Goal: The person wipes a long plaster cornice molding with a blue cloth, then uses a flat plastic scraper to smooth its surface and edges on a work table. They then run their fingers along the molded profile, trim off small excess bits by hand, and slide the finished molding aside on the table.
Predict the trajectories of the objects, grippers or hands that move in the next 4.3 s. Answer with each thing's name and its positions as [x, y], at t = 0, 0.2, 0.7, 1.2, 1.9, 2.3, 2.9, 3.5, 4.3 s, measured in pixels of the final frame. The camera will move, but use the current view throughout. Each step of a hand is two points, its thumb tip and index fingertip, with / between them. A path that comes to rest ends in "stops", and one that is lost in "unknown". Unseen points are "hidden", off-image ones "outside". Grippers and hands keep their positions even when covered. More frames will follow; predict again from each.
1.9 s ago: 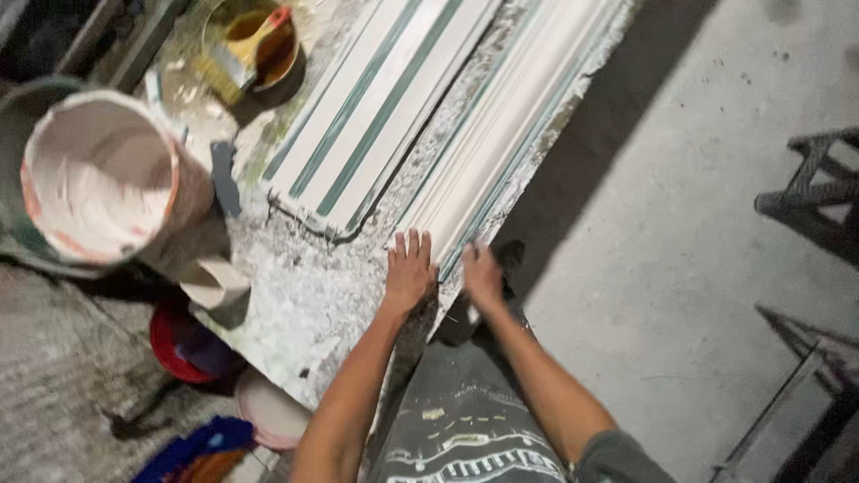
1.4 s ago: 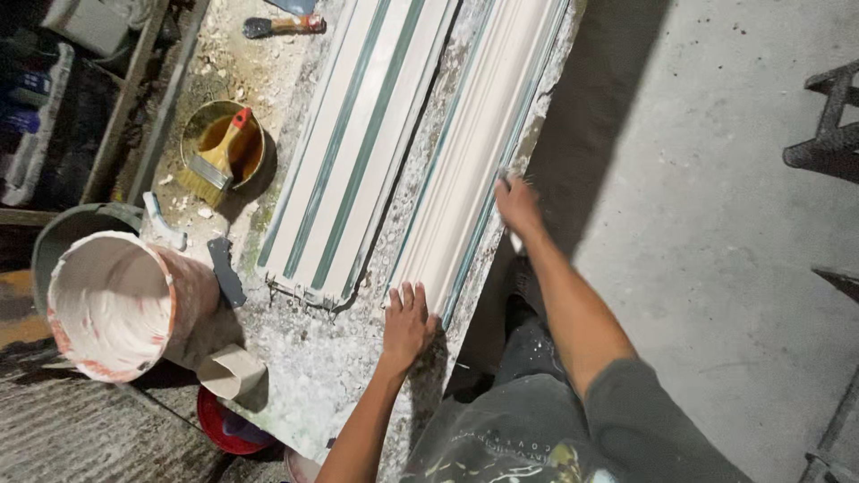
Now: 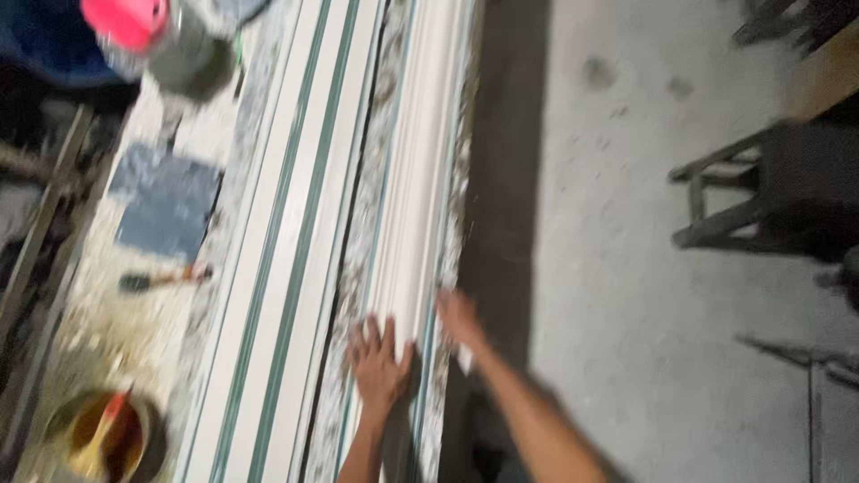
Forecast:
white-handled scraper knife: [455, 333] [453, 313] [437, 352] [455, 335] [464, 236] [470, 231] [473, 159] [476, 99] [476, 28]
left hand: [410, 343]/[389, 316] [406, 344]/[385, 319] [413, 307]/[395, 279] [417, 311]/[402, 287] [427, 222]/[409, 199] [433, 226]/[416, 203] [429, 245]/[414, 221] [435, 100]/[421, 81] [443, 83]/[425, 70]
right hand: [425, 294]/[427, 283] [431, 277]/[438, 274] [420, 322]/[430, 315] [432, 294]/[439, 283] [441, 201]/[447, 200] [450, 193]/[457, 185] [451, 127]/[452, 129] [461, 75]/[461, 95] outside

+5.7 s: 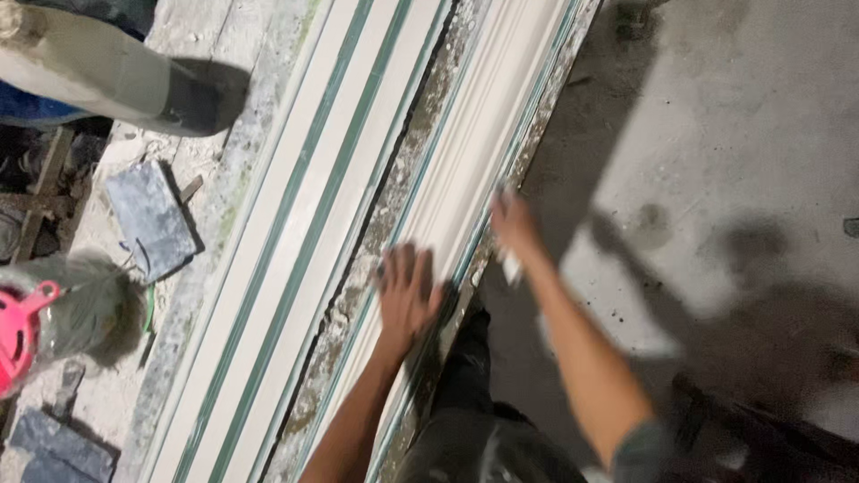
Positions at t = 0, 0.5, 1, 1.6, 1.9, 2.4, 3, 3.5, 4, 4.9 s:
white-handled scraper knife: [506, 236] [494, 298] [507, 267] [534, 184] [597, 29] outside outside [595, 32] [607, 16] [639, 5]
left hand: [440, 285]/[423, 250] [481, 190]/[472, 161] [482, 197]/[473, 168] [494, 146]/[483, 114] [525, 82]/[505, 52] [514, 96]/[497, 65] [513, 97]/[496, 69] [513, 95]/[498, 69] [515, 89]/[500, 61] [517, 82]/[504, 60]
right hand: [491, 189]/[491, 202] [488, 240]/[495, 237] [504, 197]/[516, 191] [529, 121]/[533, 121] outside/[575, 20] outside outside [591, 5]/[584, 23] outside/[589, 20] outside

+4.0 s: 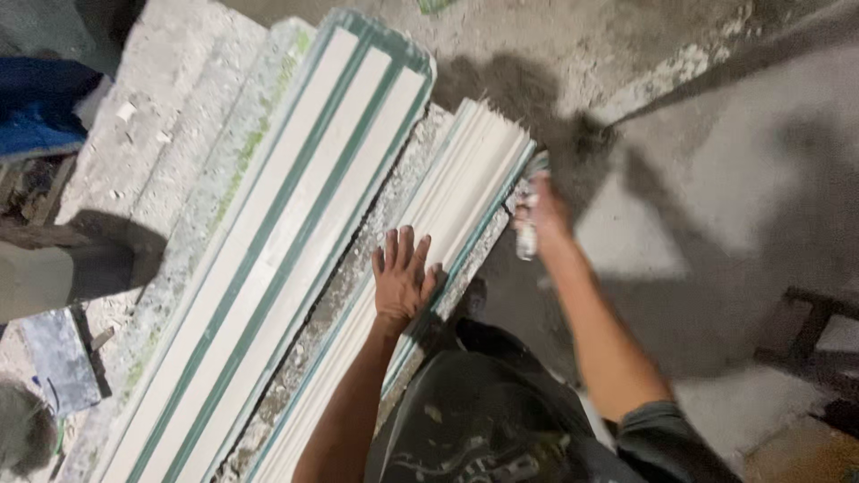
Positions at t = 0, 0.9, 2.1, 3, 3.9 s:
white-handled scraper knife: [530, 212] [562, 204] [566, 210] [506, 310] [578, 179]
left hand: [434, 269]/[425, 239] [436, 263]/[429, 236] [435, 264]/[427, 237] [427, 263]/[421, 236] [448, 214]/[409, 187]
right hand: [533, 191]/[516, 207] [548, 184]/[553, 188] [560, 211]/[577, 202] [485, 302]/[481, 289] [560, 155]/[551, 156]

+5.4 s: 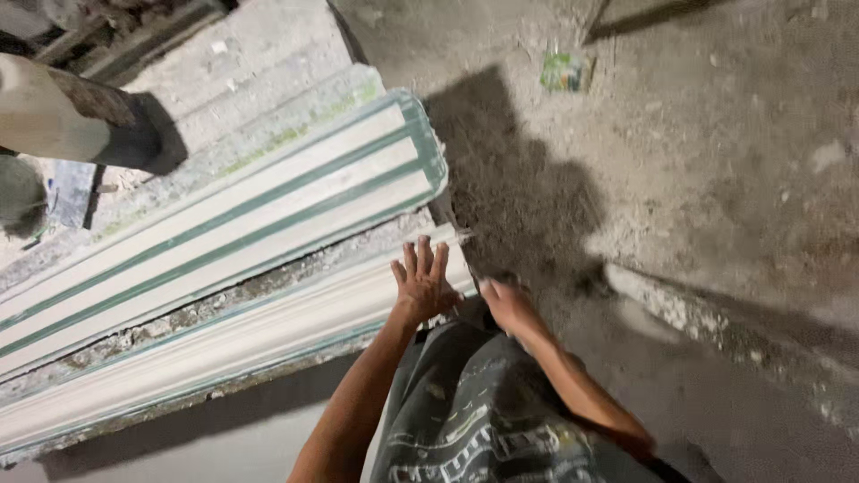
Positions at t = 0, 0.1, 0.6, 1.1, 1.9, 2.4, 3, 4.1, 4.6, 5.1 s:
white-handled scraper knife: [499, 306] [492, 293] [477, 266] [494, 237] [516, 229] [515, 198] [507, 178] [299, 237] [328, 218] [300, 240]
left hand: [461, 299]/[440, 242] [461, 298]/[440, 242] [458, 296]/[438, 241] [456, 290]/[432, 238] [387, 285]/[356, 268] [386, 283]/[351, 267] [372, 274]/[332, 258] [345, 272]/[288, 287] [330, 270]/[274, 285] [311, 272]/[263, 286]
right hand: [475, 267]/[479, 262] [473, 265]/[478, 263] [464, 252]/[466, 251] [475, 213]/[474, 211] [480, 226]/[495, 223] [509, 210]/[513, 203] [504, 187]/[505, 180] [293, 234]/[286, 244] [319, 222]/[300, 231] [279, 261]/[274, 255]

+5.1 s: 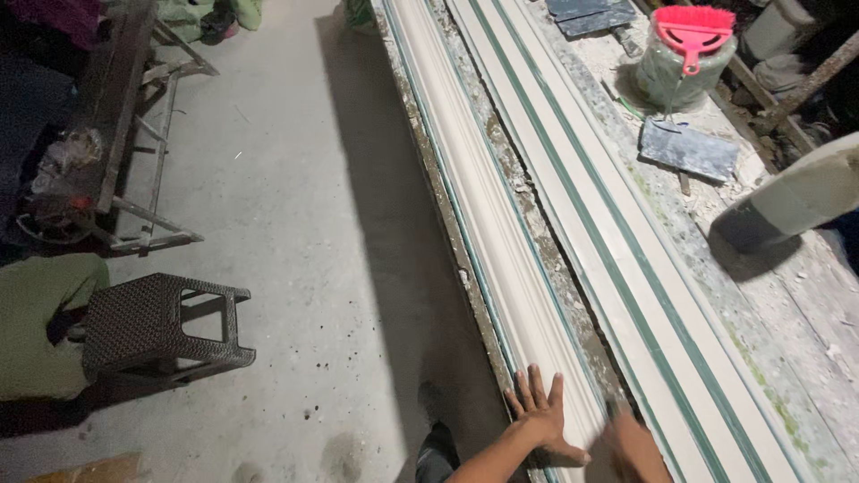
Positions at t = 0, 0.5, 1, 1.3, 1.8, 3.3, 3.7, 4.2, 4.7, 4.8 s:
white-handled scraper knife: [621, 436] outside outside outside [581, 321] [539, 249] [485, 131] [512, 186] [449, 41] [455, 50]
left hand: [594, 465]/[554, 363] [590, 451]/[555, 363] [569, 406]/[527, 326] [568, 420]/[530, 337] [571, 398]/[529, 326] [509, 332]/[503, 276] [472, 277]/[485, 266] [451, 99]/[425, 66] [457, 125]/[442, 103] [453, 120]/[441, 97]
right hand: [592, 400]/[592, 384] [652, 481]/[656, 467] outside outside [565, 304]/[566, 298] [526, 236]/[528, 237] [474, 118]/[477, 125] [503, 172]/[509, 181] [441, 36]/[440, 36] [446, 47]/[446, 42]

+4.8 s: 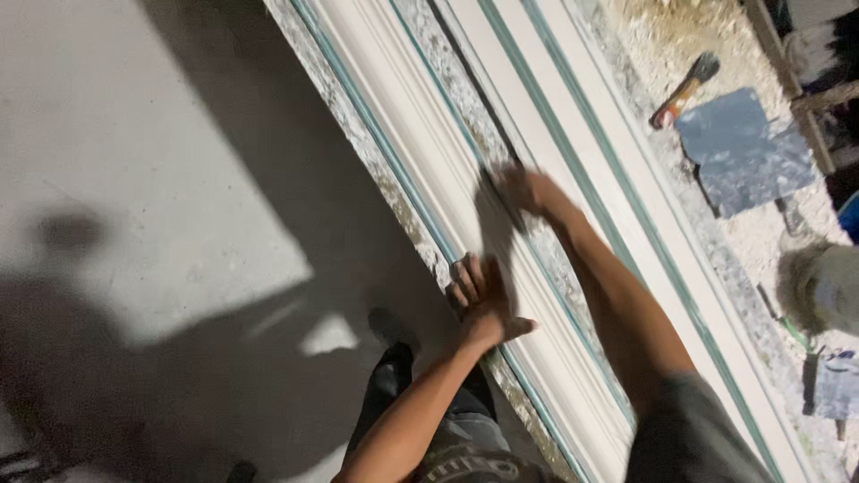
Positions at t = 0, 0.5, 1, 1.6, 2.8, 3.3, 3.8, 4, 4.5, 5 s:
white-handled scraper knife: [510, 193] [460, 116] [504, 195] [390, 2] [356, 136] [332, 105] [329, 80] [325, 74] [334, 107] [289, 129]
left hand: [531, 321]/[487, 254] [480, 233]/[441, 167] [453, 211]/[432, 168] [392, 109]/[358, 26] [295, 42]/[309, 23] [289, 33]/[313, 18] [284, 42]/[307, 24] [281, 41]/[309, 31] [310, 20]/[332, 18] [315, 70]/[341, 74]
right hand: [494, 189]/[484, 166] [443, 107]/[438, 99] [484, 178]/[482, 168] [374, 0]/outside [334, 115]/[348, 118] [310, 72]/[322, 77] [321, 77]/[333, 85] [311, 70]/[320, 71] [328, 81]/[334, 92] [302, 104]/[312, 119]

